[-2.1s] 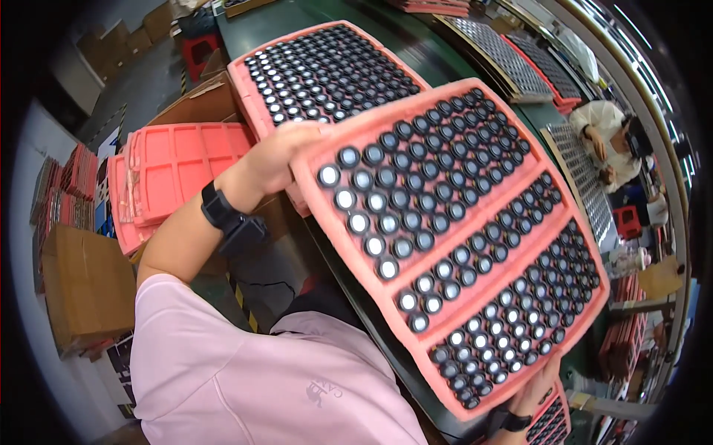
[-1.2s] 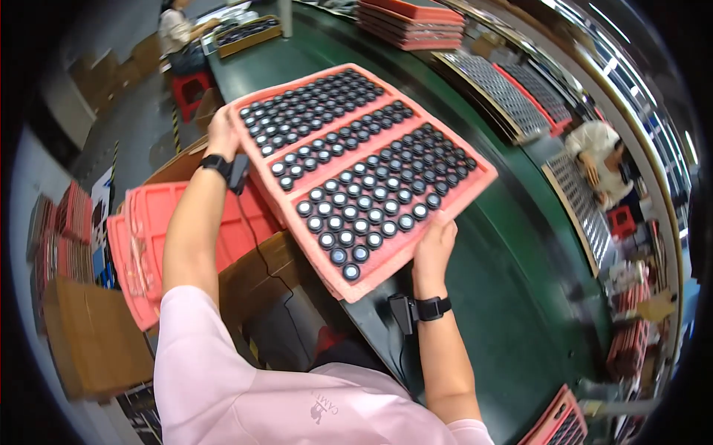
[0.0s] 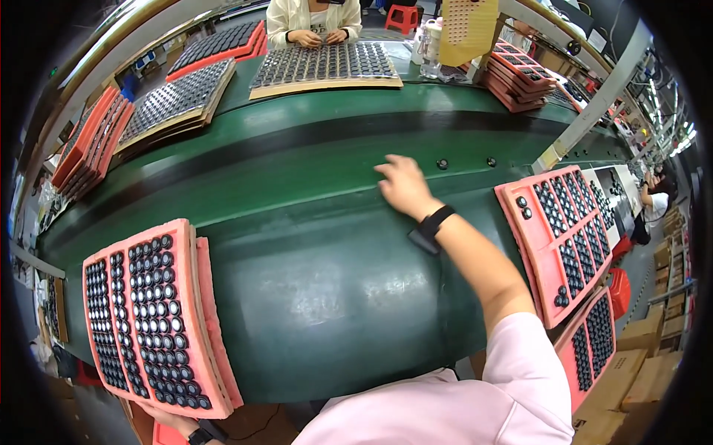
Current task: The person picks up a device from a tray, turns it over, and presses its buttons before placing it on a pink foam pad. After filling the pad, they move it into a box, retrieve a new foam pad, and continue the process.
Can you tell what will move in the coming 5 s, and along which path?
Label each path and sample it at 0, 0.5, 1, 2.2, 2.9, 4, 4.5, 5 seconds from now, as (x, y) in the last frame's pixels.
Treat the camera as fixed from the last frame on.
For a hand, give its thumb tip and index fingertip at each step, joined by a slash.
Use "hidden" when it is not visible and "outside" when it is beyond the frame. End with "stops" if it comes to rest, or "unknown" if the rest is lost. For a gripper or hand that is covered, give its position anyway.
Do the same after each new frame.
pink foam pad with taped edge: hidden hidden hidden hidden outside (177, 443) outside outside
empty pink foam pad: (192, 440) (192, 440) (192, 440) (192, 440) (192, 440) (176, 434) (178, 439) outside
small round black device: (442, 164) (468, 155) (453, 152) hidden hidden hidden hidden hidden
left hand: (134, 392)/(133, 376) (122, 368)/(119, 351) (116, 331)/(113, 314) (158, 435)/(156, 429) outside outside outside unknown
right hand: (383, 183)/(380, 167) (466, 159)/(464, 148) (451, 160)/(447, 147) (529, 213)/(528, 191) (399, 251)/(381, 236) (388, 257)/(373, 250) (390, 259)/(378, 253) (385, 258)/(371, 255)

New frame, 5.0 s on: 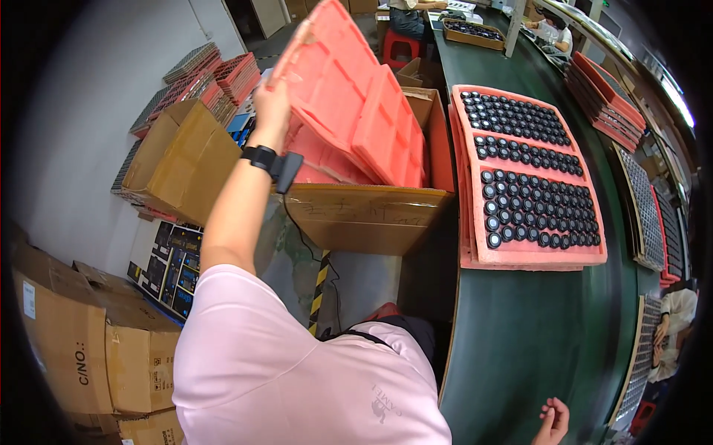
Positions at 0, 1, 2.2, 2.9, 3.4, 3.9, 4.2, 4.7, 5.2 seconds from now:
pink foam pad with taped edge: (332, 89) (444, 31) (499, 406) (493, 405) stops
small round black device: hidden hidden outside outside outside (569, 429) (571, 432) (559, 433) (556, 433)
left hand: (280, 79)/(282, 77) (218, 59)/(236, 26) (472, 318)/(485, 308) (578, 420)/(578, 417) (551, 407)/(551, 405) (550, 413)/(551, 409) (541, 422)/(547, 413) (571, 408)/(569, 408) (564, 430)/(577, 422)
right hand: (554, 407)/(555, 397) (546, 384)/(555, 366) outside outside outside (569, 429)/(581, 423) (573, 433)/(581, 424) (563, 429)/(572, 427) (562, 429)/(576, 431)

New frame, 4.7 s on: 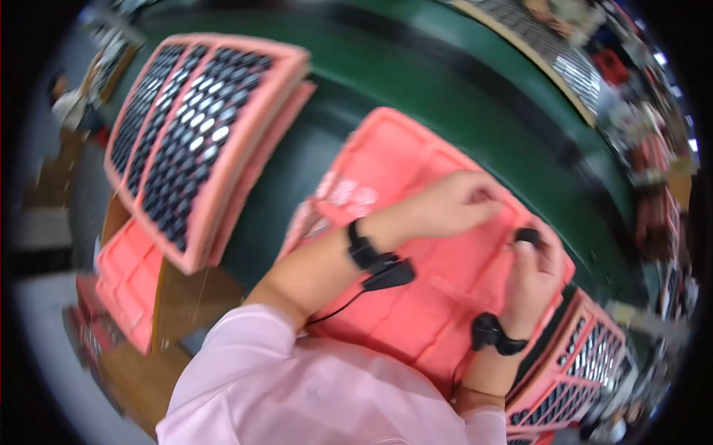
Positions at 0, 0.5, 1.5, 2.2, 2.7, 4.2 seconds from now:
small round black device: (527, 237) (515, 263) (511, 266) (517, 266) (512, 261) (404, 137)
left hand: (497, 211)/(498, 208) (503, 275)/(517, 240) (495, 279)/(532, 255) (510, 268)/(520, 248) (508, 262)/(510, 251) (539, 285)/(525, 267)
right hand: (520, 240)/(532, 222) (506, 266)/(529, 256) (508, 277)/(528, 256) (507, 268)/(533, 259) (505, 262)/(527, 252) (411, 148)/(414, 136)

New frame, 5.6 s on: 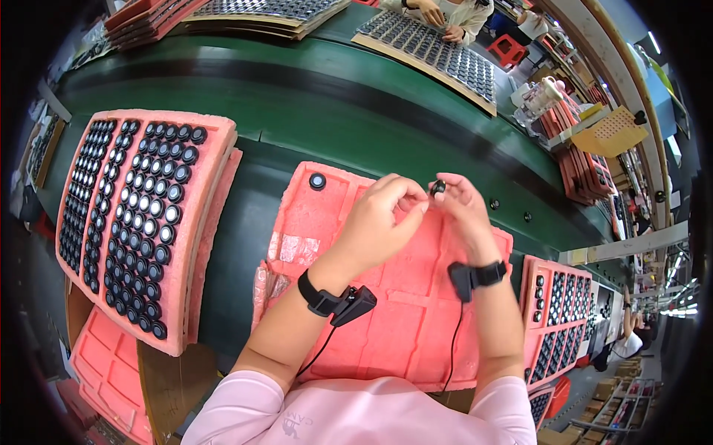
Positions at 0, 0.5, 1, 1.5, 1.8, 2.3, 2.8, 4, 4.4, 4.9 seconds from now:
small round black device: (438, 188) (429, 234) (425, 249) (435, 249) (435, 251) (440, 244) (436, 243) (348, 198) (339, 188) (336, 186)
small round black device: (494, 204) (494, 204) (494, 204) (494, 204) (494, 204) (494, 204) (494, 204) (494, 204) (494, 204) (369, 170)
left hand: (423, 203)/(420, 199) (436, 241)/(444, 223) (434, 255)/(450, 235) (421, 248)/(444, 226) (434, 252)/(444, 234) (436, 251)/(444, 236) (440, 240)/(436, 238) (482, 305)/(474, 287) (482, 301)/(474, 284) (479, 291)/(472, 275)
right hand: (438, 196)/(438, 179) (460, 232)/(448, 218) (460, 244)/(449, 226) (433, 264)/(449, 227) (431, 262)/(450, 232) (440, 257)/(457, 238) (439, 251)/(457, 239) (358, 205)/(357, 193) (347, 194)/(347, 185) (369, 174)/(368, 165)

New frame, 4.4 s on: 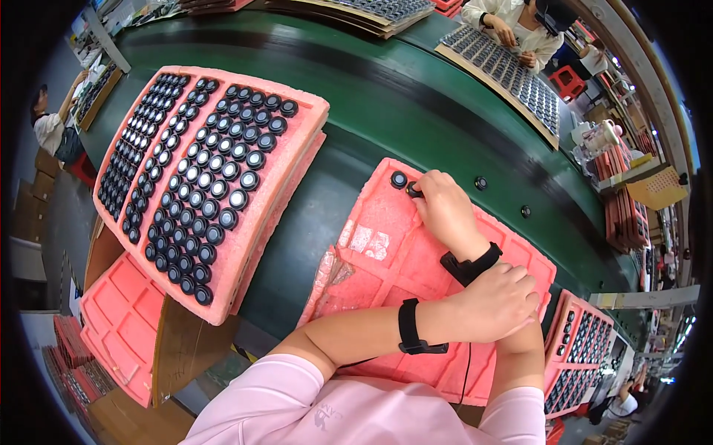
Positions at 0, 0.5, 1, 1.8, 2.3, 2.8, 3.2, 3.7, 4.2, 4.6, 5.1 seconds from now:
small round black device: (480, 182) (445, 179) (456, 186) (472, 194) (468, 200) (466, 242) (463, 251) (473, 255) (478, 256) stops
small round black device: (525, 210) (525, 210) hidden hidden (486, 196) (502, 257) (506, 260) (512, 266) stops
left hand: (526, 320)/(523, 303) (527, 310)/(523, 294) (478, 202)/(476, 192) (485, 204)/(485, 193) (486, 213)/(490, 199) (500, 254)/(510, 240) (495, 264)/(513, 249) (497, 273)/(522, 242) (507, 274)/(519, 252) (498, 267)/(515, 253) (504, 271)/(517, 254)
right hand: (420, 196)/(423, 188) (442, 182)/(443, 173) (473, 177)/(470, 174) (492, 194)/(483, 179) (500, 195)/(496, 188) (507, 263)/(522, 251) (512, 274)/(530, 260) (514, 279)/(539, 264) (519, 278)/(541, 265) (519, 276)/(540, 269) (516, 276)/(532, 266)

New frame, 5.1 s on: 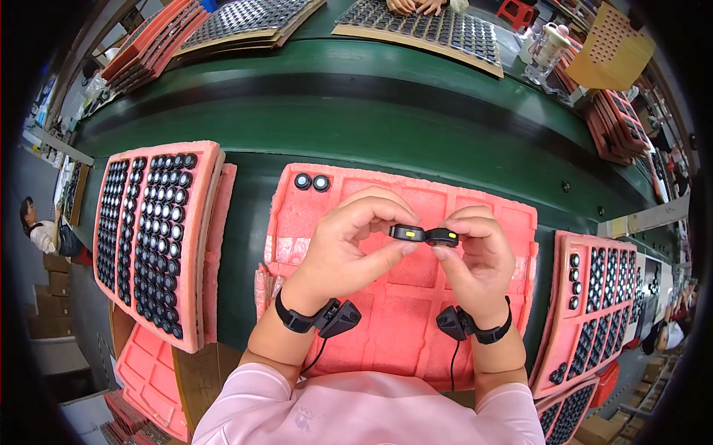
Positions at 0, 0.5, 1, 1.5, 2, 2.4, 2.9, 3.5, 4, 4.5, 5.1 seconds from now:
small round black device: (408, 234) (410, 238) (408, 236) (365, 182) (357, 200) (355, 191) stops
small round black device: (442, 237) (442, 242) (436, 240) (422, 209) (385, 205) (374, 195) stops
small round black device: (566, 186) (566, 186) (566, 186) (566, 186) (566, 186) (566, 186) (566, 186) (509, 163) (452, 208) (508, 184) (520, 199)
left hand: (407, 248)/(413, 223) (414, 247)/(416, 228) (411, 242)/(418, 226) (359, 189)/(367, 174) (354, 194)/(359, 183) (347, 191)/(355, 178) (345, 186)/(353, 178) (354, 193)/(353, 178) (359, 189)/(350, 176) (352, 187)/(348, 173) (367, 193)/(372, 183)
right hand: (436, 247)/(450, 230) (437, 247)/(446, 230) (435, 242)/(441, 228) (426, 219)/(427, 202) (398, 210)/(392, 198) (388, 200)/(382, 189) (409, 187)/(408, 171) (508, 168)/(511, 155) (386, 219)/(388, 190) (402, 209)/(402, 193) (407, 209)/(405, 195)

